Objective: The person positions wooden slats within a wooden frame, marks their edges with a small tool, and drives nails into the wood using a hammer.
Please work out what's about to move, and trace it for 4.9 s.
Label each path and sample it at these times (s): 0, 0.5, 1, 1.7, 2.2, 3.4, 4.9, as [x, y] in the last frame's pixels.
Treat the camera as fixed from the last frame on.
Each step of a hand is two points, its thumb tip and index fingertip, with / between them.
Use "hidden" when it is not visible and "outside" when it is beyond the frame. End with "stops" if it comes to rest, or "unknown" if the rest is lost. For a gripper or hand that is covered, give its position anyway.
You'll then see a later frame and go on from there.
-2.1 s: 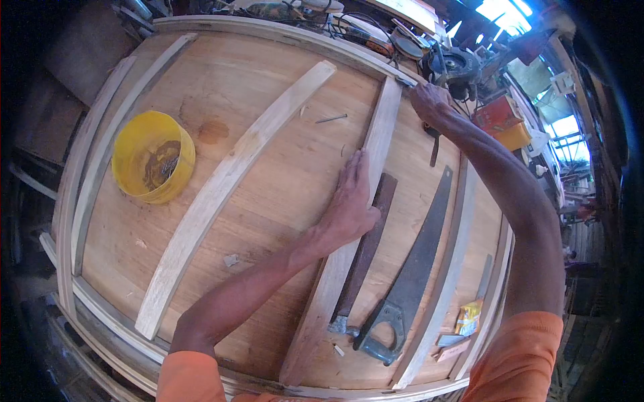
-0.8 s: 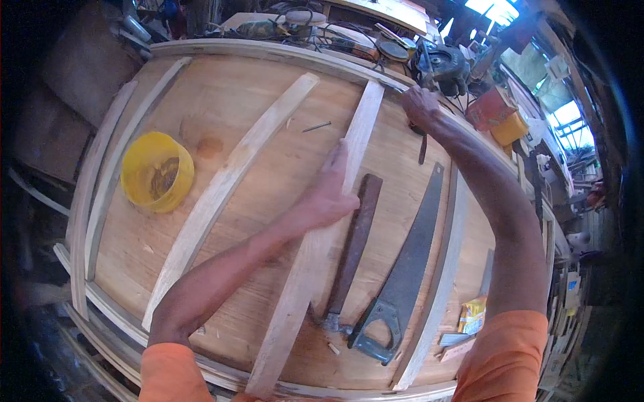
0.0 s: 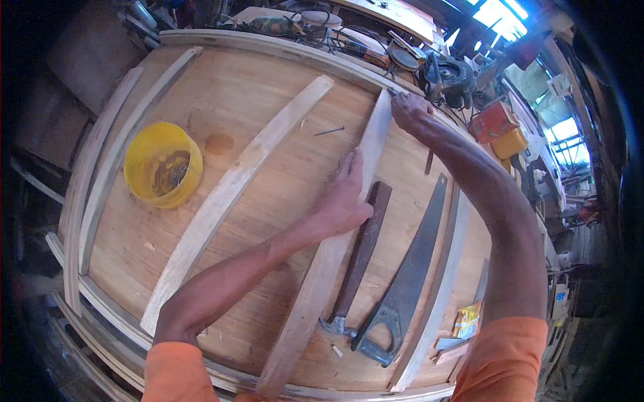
wooden slat with a dark knot: [334, 241] [336, 242] [338, 242] [320, 227] [321, 228] [342, 219] [340, 219]
claw hammer with wooden handle: [360, 264] [360, 264] [360, 264] [360, 264] [377, 266] hidden [403, 60]
metal pliers: [396, 96] [410, 100] [401, 97] [416, 183] [418, 193] stops
left hand: [365, 203]/[351, 147] [364, 204]/[351, 149] [364, 204]/[351, 148] [352, 207]/[348, 156] stops
right hand: [402, 109]/[405, 110] [414, 107]/[415, 105] [405, 109]/[408, 106] [417, 197]/[425, 188] [381, 222]/[391, 224] [333, 28]/[350, 31] [393, 34]/[402, 36]

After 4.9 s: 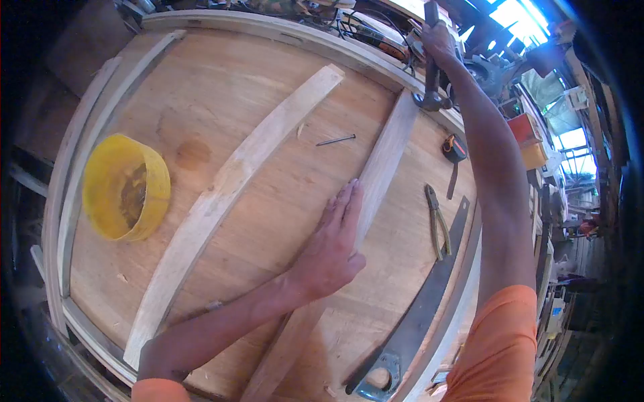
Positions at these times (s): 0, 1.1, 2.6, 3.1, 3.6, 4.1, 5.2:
wooden slat with a dark knot: [342, 246] [344, 246] [329, 247] stops
claw hammer with wooden handle: [433, 55] [372, 9] outside [414, 394] [514, 239] [483, 175] [473, 189]
long steel nail: [336, 140] [336, 140] [347, 140] [398, 104] [433, 82] [436, 88] [436, 89]
left hand: [354, 248]/[356, 181] [354, 248]/[356, 182] [351, 164]/[354, 136] [423, 87]/[419, 82] [432, 91]/[430, 87] [436, 93]/[432, 89] [435, 94]/[436, 92]
right hand: [421, 22]/[430, 25] [377, 17]/[379, 9] outside outside [515, 273]/[514, 252] [490, 185]/[491, 168] [482, 204]/[493, 182]

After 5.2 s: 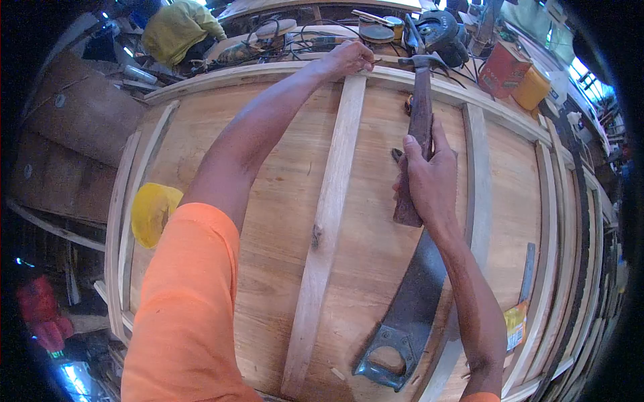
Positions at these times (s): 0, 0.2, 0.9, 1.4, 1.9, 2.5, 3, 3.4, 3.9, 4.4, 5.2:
wooden slat with a dark knot: [325, 229] [325, 229] [325, 229] [325, 229] [325, 229] [325, 229] [315, 252] [316, 252] [329, 242] [331, 246] [333, 245]
claw hammer with wooden handle: [420, 131] [418, 134] [415, 125] [426, 124] [396, 260] [353, 273] stops
metal pliers: [399, 158] [399, 158] [399, 158] [399, 158] [399, 158] [410, 177] [417, 145] [384, 114] [372, 94] [369, 85] [366, 77]
long steel nail: [373, 61] [372, 64] [371, 67] [348, 87] [322, 112] [289, 130] stops
left hand: [371, 66]/[373, 63] [371, 66]/[372, 63] [369, 67]/[369, 62] [363, 69]/[366, 67] [307, 111]/[311, 106] [328, 200]/[305, 161] [319, 257]/[292, 191] [311, 256]/[291, 196] [317, 256]/[294, 202] [318, 257]/[292, 198] unknown
right hand: [411, 137]/[431, 113] [409, 137]/[428, 116] [406, 134]/[428, 110] [425, 136]/[442, 107] [390, 294]/[401, 275] [414, 194]/[428, 176] [411, 148]/[418, 165] [386, 109]/[374, 122] [369, 88]/[362, 103] [369, 96]/[374, 94] [365, 91]/[368, 90]

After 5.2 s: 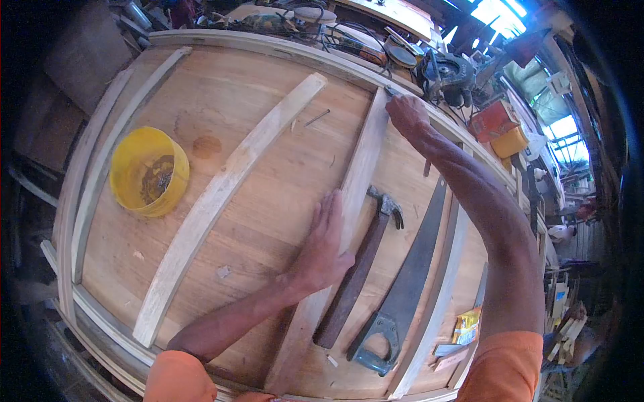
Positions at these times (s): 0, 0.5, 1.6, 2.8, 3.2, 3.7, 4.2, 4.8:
wooden slat with a dark knot: [332, 237] [333, 237] [329, 236] [316, 225] [310, 220] stops
metal pliers: [396, 96] [405, 99] [403, 103] [414, 115] [410, 109] stops
right hand: [395, 108]/[396, 108] [407, 110]/[409, 110] [405, 110]/[407, 116] [414, 107]/[412, 113] [414, 100]/[412, 110] [409, 97]/[404, 102] [406, 95]/[403, 101] [400, 93]/[401, 103]

